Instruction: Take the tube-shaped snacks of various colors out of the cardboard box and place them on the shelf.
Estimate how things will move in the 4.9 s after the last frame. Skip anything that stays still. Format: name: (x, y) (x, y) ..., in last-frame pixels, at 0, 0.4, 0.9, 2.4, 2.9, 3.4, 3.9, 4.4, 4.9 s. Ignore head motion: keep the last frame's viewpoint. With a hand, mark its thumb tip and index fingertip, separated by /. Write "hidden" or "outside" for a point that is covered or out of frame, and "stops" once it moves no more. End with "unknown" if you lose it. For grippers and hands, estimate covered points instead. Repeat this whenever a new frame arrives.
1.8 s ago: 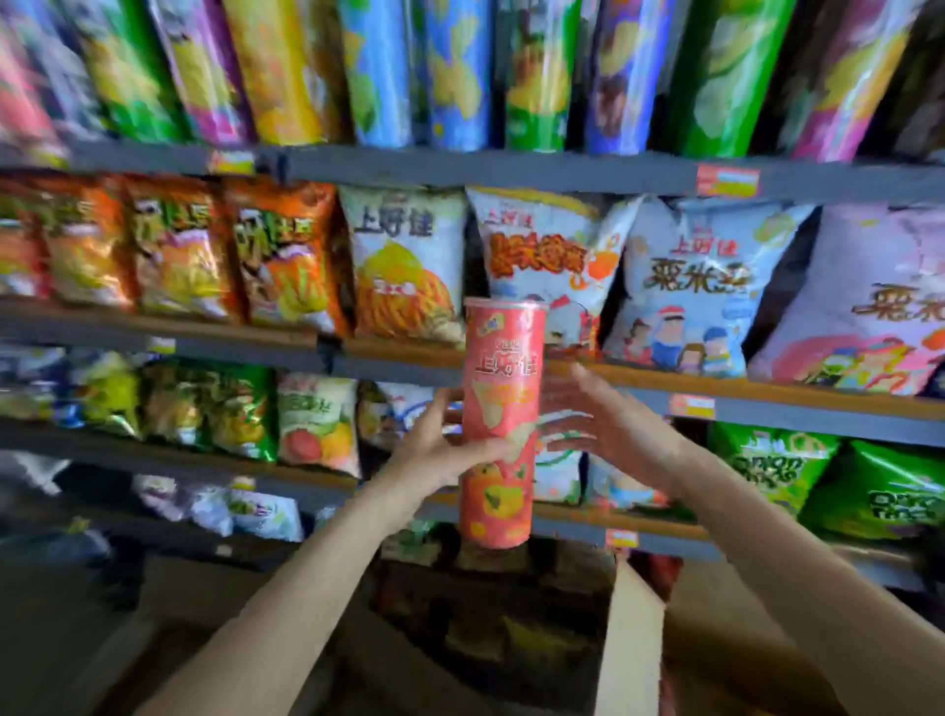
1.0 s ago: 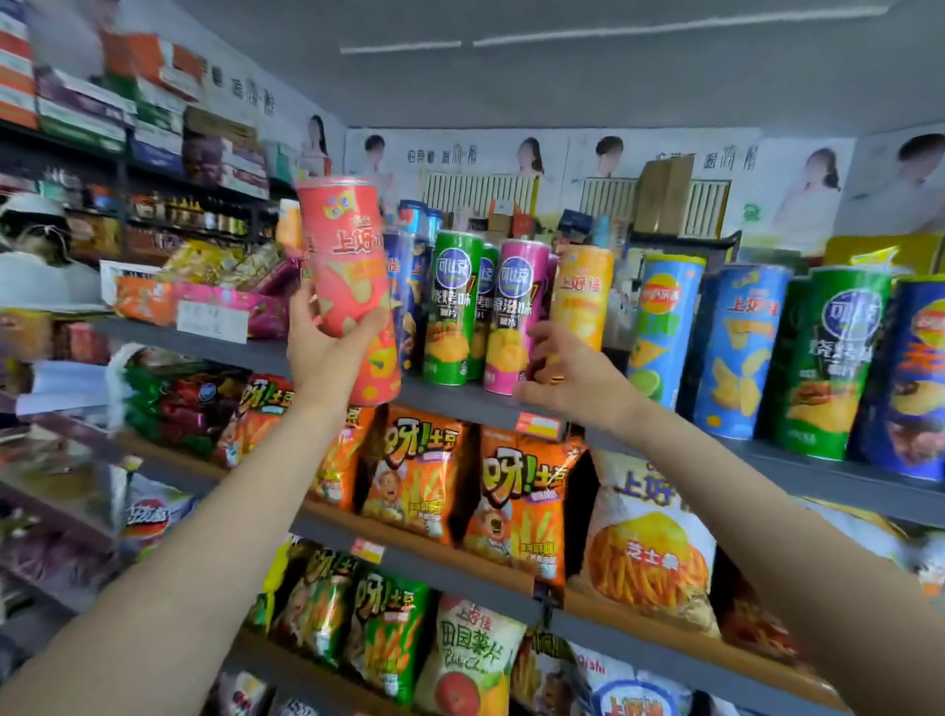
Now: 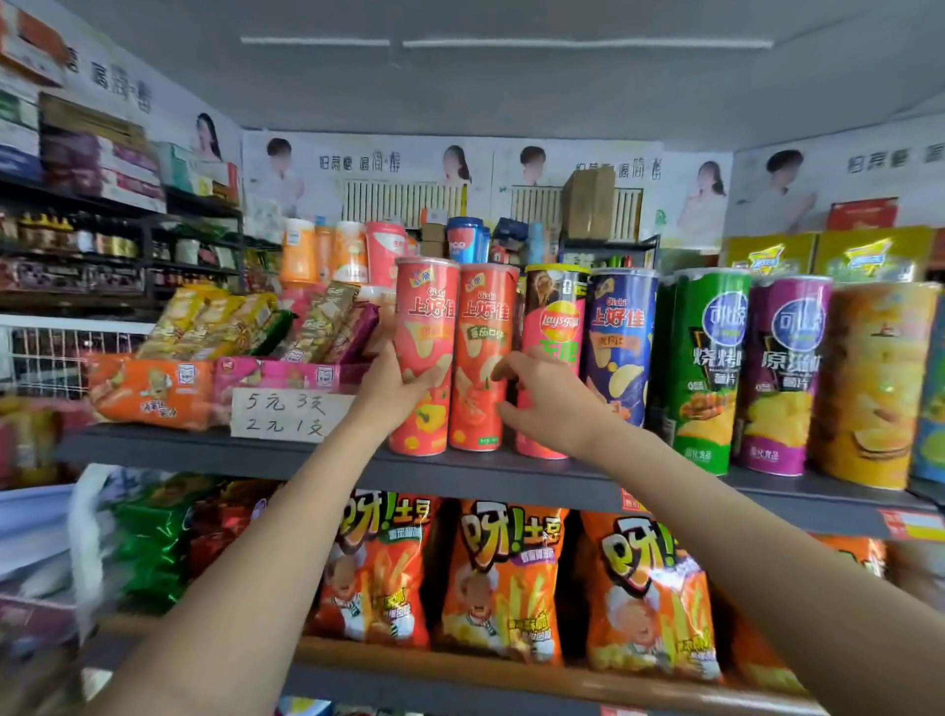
left hand: (448, 362)/(411, 336) (435, 367)/(398, 345) (407, 356)/(382, 338) outside outside outside outside unknown
right hand: (493, 399)/(491, 373) (435, 446)/(396, 407) (429, 444)/(411, 414) outside outside outside outside outside outside

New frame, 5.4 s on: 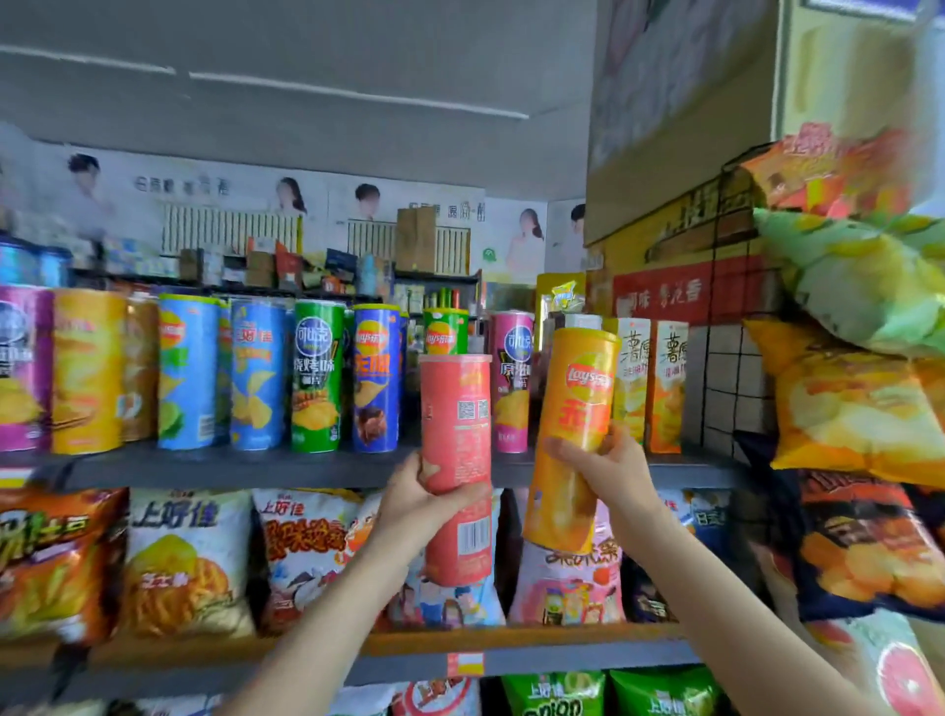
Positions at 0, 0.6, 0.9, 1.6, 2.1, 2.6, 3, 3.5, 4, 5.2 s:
pink Oishi chip can: (456, 469) (195, 423) outside outside outside outside outside outside outside outside
yellow Lay's chip can: (570, 441) (369, 370) (94, 392) (123, 384) (99, 373) (111, 371) (133, 372) (135, 364) stops
left hand: (487, 491)/(461, 457) (261, 428)/(207, 419) outside outside outside outside outside outside outside outside
right hand: (540, 446)/(572, 422) (340, 386)/(377, 356) (65, 409)/(119, 377) (86, 387)/(162, 379) (55, 378)/(138, 364) (79, 375)/(154, 359) (103, 377)/(168, 359) outside outside outside

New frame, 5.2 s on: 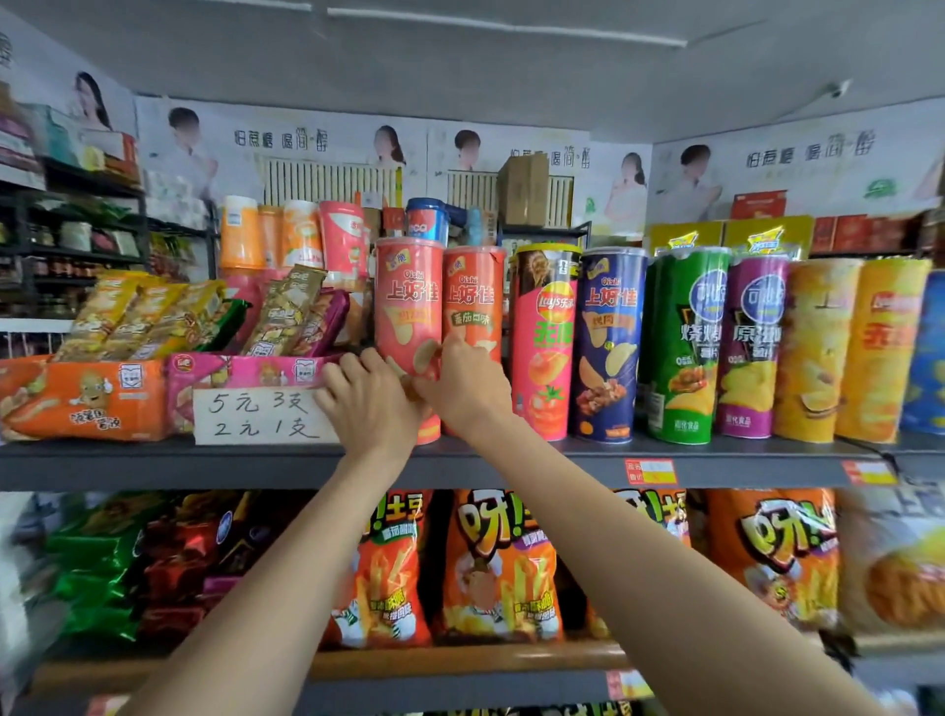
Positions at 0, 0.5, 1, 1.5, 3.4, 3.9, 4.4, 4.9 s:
left hand: (400, 369)/(370, 365) (653, 501)/(643, 457) outside outside unknown
right hand: (412, 370)/(455, 338) (718, 428)/(714, 438) outside outside outside outside outside outside

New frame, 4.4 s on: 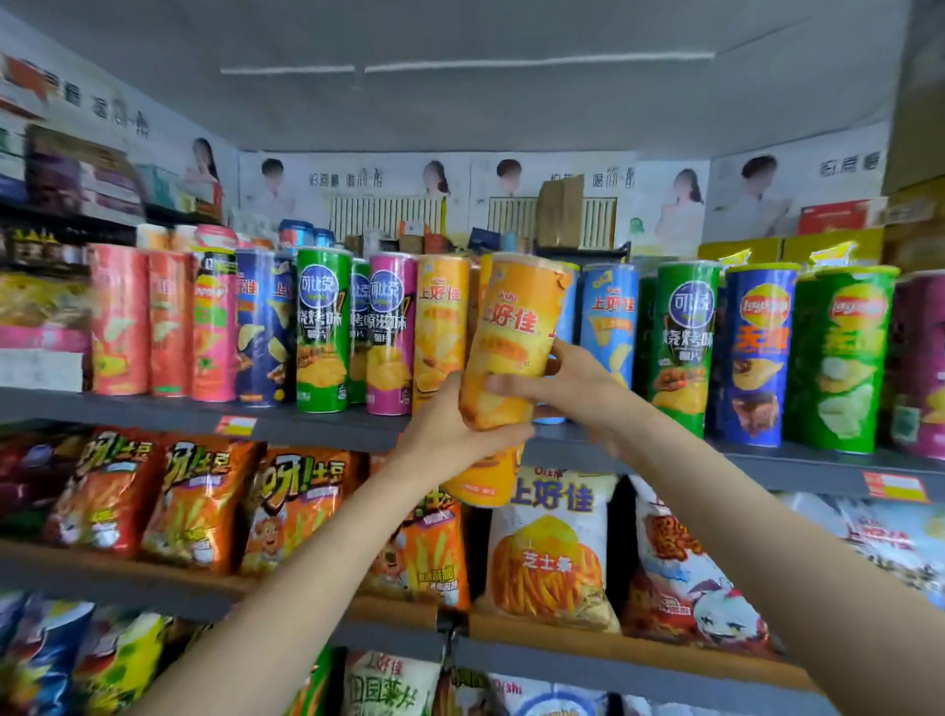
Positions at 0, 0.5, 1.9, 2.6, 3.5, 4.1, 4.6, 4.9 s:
orange-yellow Oishi chip can: (505, 379) (449, 304) (491, 341) (519, 345) (456, 342) (432, 340) stops
orange-yellow Oishi chip can: (440, 328) (440, 328) (454, 342) (494, 334) (459, 336) stops
left hand: (542, 430)/(498, 382) (426, 392)/(425, 352) (438, 391)/(454, 350) (483, 368)/(441, 347) (424, 379)/(405, 335) (401, 368)/(356, 327) (387, 369)/(353, 325) (398, 372)/(390, 332)
right hand: (486, 383)/(499, 356) (419, 337)/(479, 324) (474, 368)/(526, 348) (498, 374)/(551, 352) (444, 379)/(474, 347) (412, 372)/(455, 344) (404, 372)/(453, 350) (438, 367)/(487, 345)

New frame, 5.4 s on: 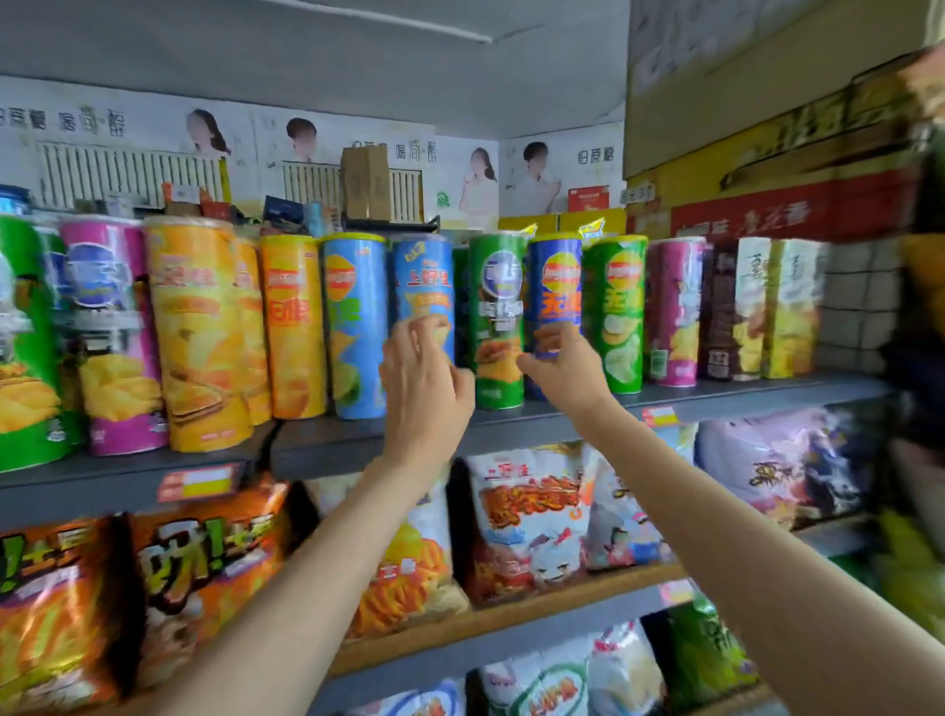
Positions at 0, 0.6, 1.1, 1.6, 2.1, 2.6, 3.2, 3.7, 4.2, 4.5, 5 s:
white and brown chip box: (737, 309) (737, 309) (745, 307) (705, 305) (692, 307) (689, 307) (711, 307) (723, 312) stops
left hand: (451, 366)/(442, 328) (720, 360)/(703, 325) (801, 347)/(766, 308) (766, 360)/(713, 326) (752, 362)/(704, 346) (747, 363)/(699, 346) (754, 348)/(720, 326) (636, 336)/(606, 303) (636, 357)/(586, 321) (642, 357)/(593, 321) (582, 341)/(555, 306)
right hand: (516, 356)/(537, 336) (810, 357)/(821, 341) (841, 341)/(865, 329) (797, 334)/(821, 315) (786, 341)/(814, 326) (760, 343)/(795, 308) (776, 324)/(809, 296) (651, 343)/(680, 317) (663, 353)/(697, 325) (668, 351)/(707, 317) (609, 338)/(635, 309)

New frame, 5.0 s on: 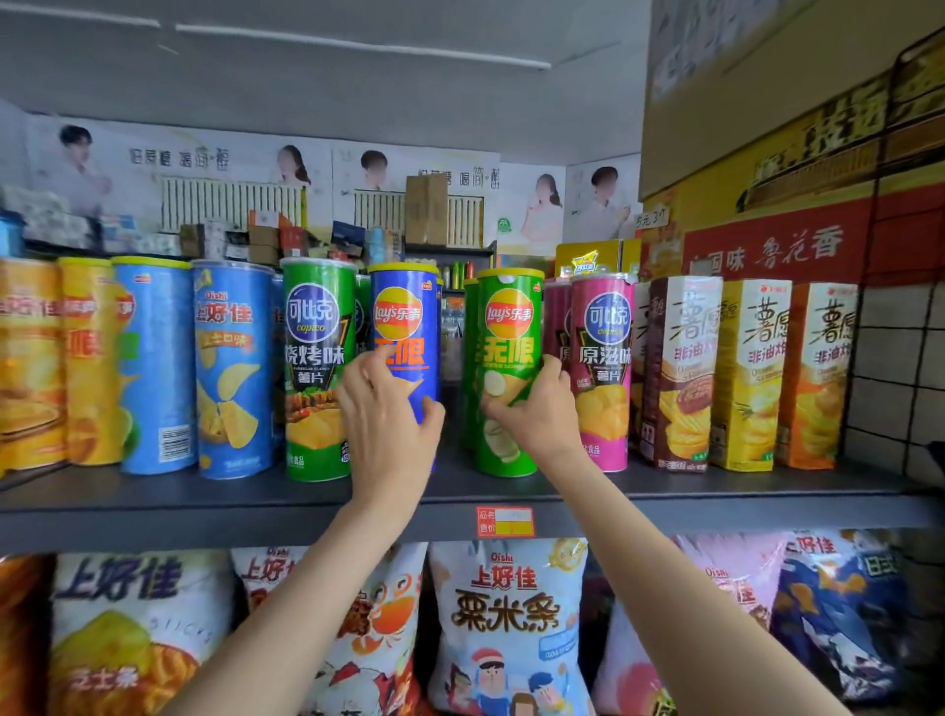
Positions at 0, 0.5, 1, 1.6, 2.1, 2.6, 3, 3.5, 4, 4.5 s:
dark blue Lay's chip can: (405, 362) (425, 367) stops
light blue Oishi chip can: (233, 369) (233, 369) (233, 369) (233, 369) (233, 369) (239, 366) (243, 367) (251, 369) (214, 370) (177, 371)
light blue Lay's chip can: (155, 365) (155, 365) (155, 365) (155, 365) (155, 365) (157, 364) (130, 365) (115, 367) (108, 366) (95, 365)
left hand: (421, 403)/(385, 356) (452, 416)/(388, 364) (425, 412)/(375, 349) (346, 428)/(289, 381) (279, 410)/(261, 360) (176, 399)/(107, 373) (174, 400)/(88, 388) (144, 420)/(83, 392) (138, 419)/(64, 395) (124, 419)/(50, 394)
right hand: (480, 401)/(532, 363) (473, 417)/(528, 377) (437, 383)/(471, 343) (388, 414)/(452, 371) (299, 394)/(319, 358) (193, 409)/(271, 355) (200, 410)/(274, 359) (207, 423)/(284, 372) (159, 426)/(249, 361) (120, 427)/(214, 367)

